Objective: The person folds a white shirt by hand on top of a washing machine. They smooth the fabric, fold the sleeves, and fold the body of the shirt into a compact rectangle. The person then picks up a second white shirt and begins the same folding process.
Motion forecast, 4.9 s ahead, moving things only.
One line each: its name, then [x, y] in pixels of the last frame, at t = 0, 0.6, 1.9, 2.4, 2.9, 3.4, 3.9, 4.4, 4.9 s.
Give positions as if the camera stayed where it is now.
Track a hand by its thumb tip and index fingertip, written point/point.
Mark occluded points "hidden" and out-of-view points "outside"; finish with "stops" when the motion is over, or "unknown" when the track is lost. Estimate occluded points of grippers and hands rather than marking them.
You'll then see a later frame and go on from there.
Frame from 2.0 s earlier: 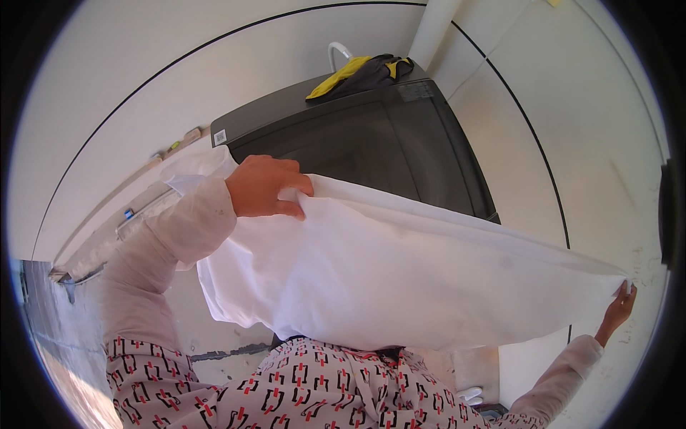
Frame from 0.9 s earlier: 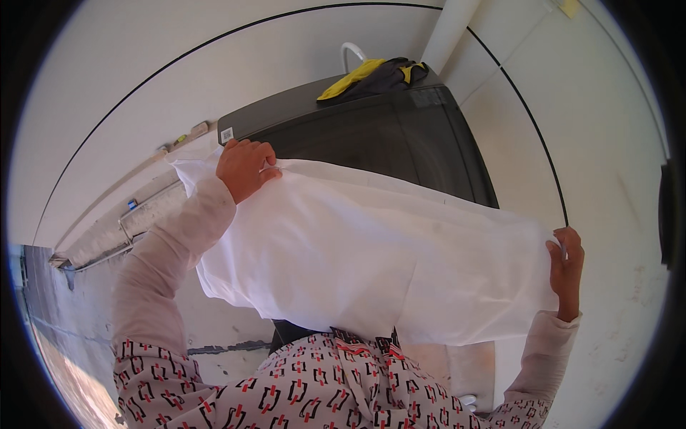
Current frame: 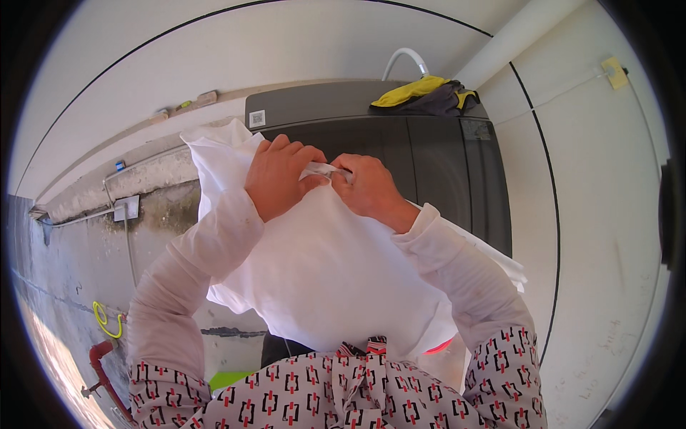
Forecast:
white shirt: [327, 257] [333, 268] [337, 289] [337, 293] [337, 287] [336, 285] [336, 290] [326, 302] [326, 301]
left hand: [319, 181]/[315, 164] [318, 186]/[313, 183] [315, 216]/[311, 212] [311, 218]/[313, 218] [314, 210]/[310, 207] [311, 214]/[309, 212] [301, 222]/[314, 223] [296, 244]/[308, 243] [299, 236]/[303, 235]
right hand: [334, 177]/[334, 178] [334, 187]/[334, 189] [339, 222]/[331, 214] [336, 221]/[334, 219] [330, 214]/[329, 216] [326, 220]/[322, 227] [317, 222]/[310, 235] [312, 250]/[314, 250] [319, 250]/[315, 246]

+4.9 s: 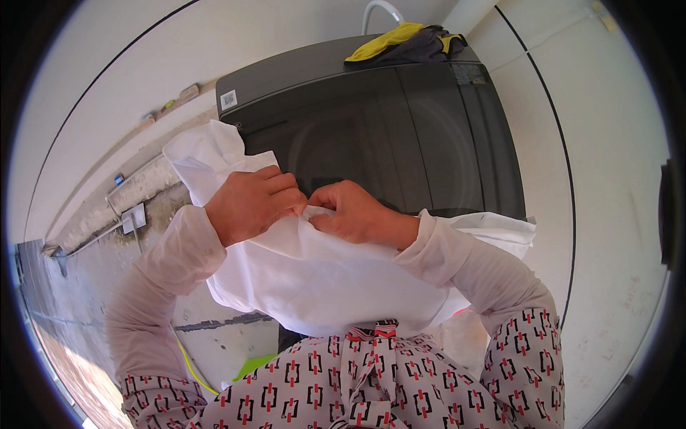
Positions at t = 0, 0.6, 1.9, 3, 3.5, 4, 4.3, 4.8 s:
white shirt: [327, 277] [344, 245] [358, 254] [421, 255] [422, 246] [418, 242] [434, 253] [461, 270]
left hand: [289, 212]/[292, 209] [271, 235]/[276, 190] [250, 207]/[256, 173] [350, 161]/[355, 151] [380, 201]/[388, 184] [371, 178]/[376, 171] [429, 221]/[432, 205] [504, 239]/[498, 236]
right hand: [312, 223]/[309, 220] [403, 208]/[402, 187] [472, 247]/[477, 225] [495, 279]/[503, 269] [488, 262]/[497, 256] [487, 246]/[490, 246] [500, 244]/[506, 247] [500, 253]/[504, 251]

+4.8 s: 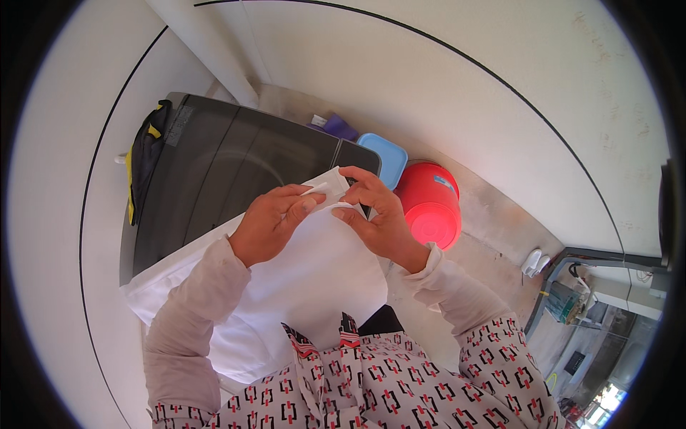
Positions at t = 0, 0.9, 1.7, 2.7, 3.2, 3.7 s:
white shirt: [289, 281] [289, 287] [287, 286] [230, 327] [264, 343] [266, 351]
left hand: [312, 207]/[321, 200] [314, 203]/[313, 200] [307, 210]/[306, 199] [178, 306]/[165, 302] [203, 329]/[192, 316] [206, 341]/[193, 325]
right hand: [338, 213]/[340, 206] [323, 211]/[322, 198] [322, 193]/[315, 195] [442, 109]/[432, 95] [561, 160]/[551, 139] [598, 136]/[586, 112]

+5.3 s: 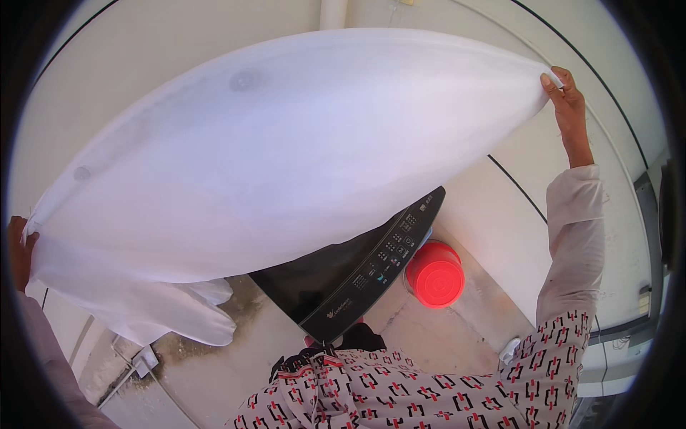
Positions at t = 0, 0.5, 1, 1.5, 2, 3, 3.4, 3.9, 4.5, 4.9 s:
white shirt: [273, 161] [306, 104] [348, 38] [300, 227] [312, 227] [283, 217] [279, 219] [273, 213] [280, 197] [279, 205]
right hand: [540, 75]/[542, 70] [545, 101]/[549, 99] [570, 247]/[572, 242] [410, 336]/[406, 329] [354, 224]/[367, 203] [362, 222]/[369, 198] [374, 231]/[379, 211] [373, 229]/[381, 211] [370, 229]/[377, 207] [305, 239]/[326, 196]

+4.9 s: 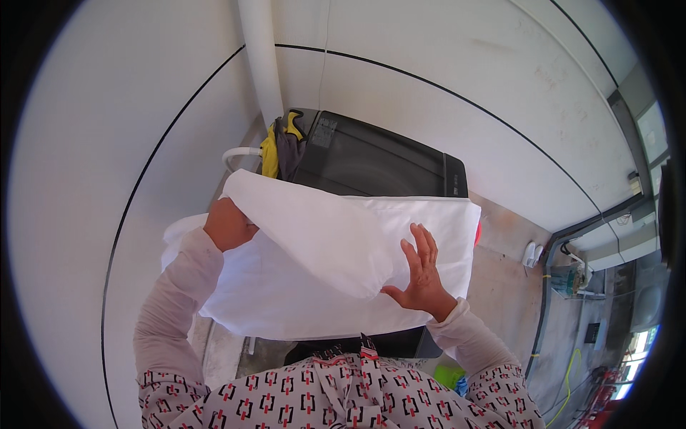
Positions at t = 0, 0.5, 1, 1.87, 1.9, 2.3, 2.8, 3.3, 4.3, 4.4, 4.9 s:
white shirt: [327, 263] [299, 251] [290, 249] [308, 257] [308, 257] [302, 253] [280, 239] [277, 238] [300, 263] [304, 264] [293, 270]
left hand: [264, 222]/[267, 200] [237, 201]/[244, 173] [205, 238]/[209, 221] [191, 237]/[194, 231] [191, 238]/[194, 231] [190, 249]/[191, 237] [178, 232]/[176, 233] [173, 243]/[176, 243] [198, 266]/[206, 257] [208, 272]/[217, 260] [220, 282]/[236, 268]
right hand: [383, 287]/[399, 243] [349, 232]/[330, 205] [429, 163]/[430, 138] [383, 236]/[383, 233] [382, 241]/[383, 239] [380, 211]/[383, 204] [387, 168]/[390, 155] [427, 161]/[421, 145] [450, 243]/[445, 218] [436, 237]/[433, 214] [275, 207]/[283, 204]

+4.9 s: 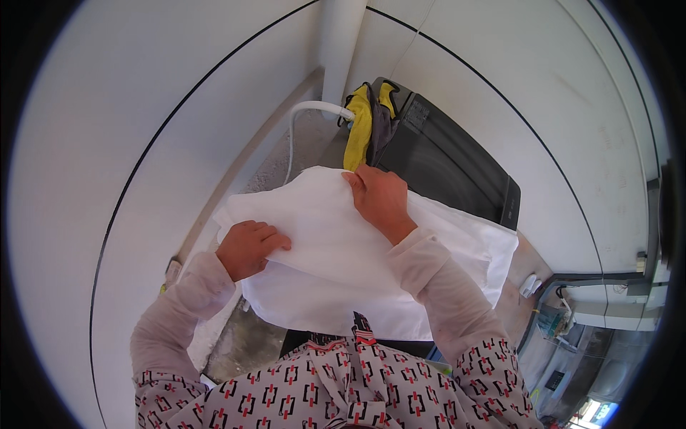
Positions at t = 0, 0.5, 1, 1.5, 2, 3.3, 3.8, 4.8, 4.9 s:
white shirt: [354, 255] [348, 251] [337, 253] [365, 257] [421, 271] [419, 261] [412, 263] [401, 273] [403, 272]
left hand: [263, 250]/[288, 239] [228, 236]/[230, 211] [215, 227]/[214, 225] [219, 239]/[228, 235] [383, 285]/[404, 259] [402, 319]/[412, 302] [409, 288]/[398, 247] [436, 299]/[444, 268] [438, 293]/[446, 262]
right hand: [349, 181]/[357, 180] [362, 242]/[357, 212] [370, 241]/[364, 215] [405, 245]/[402, 219] [434, 278]/[441, 253] [425, 314]/[430, 286] [413, 347]/[414, 318] [464, 290]/[464, 276] [463, 290]/[460, 274]

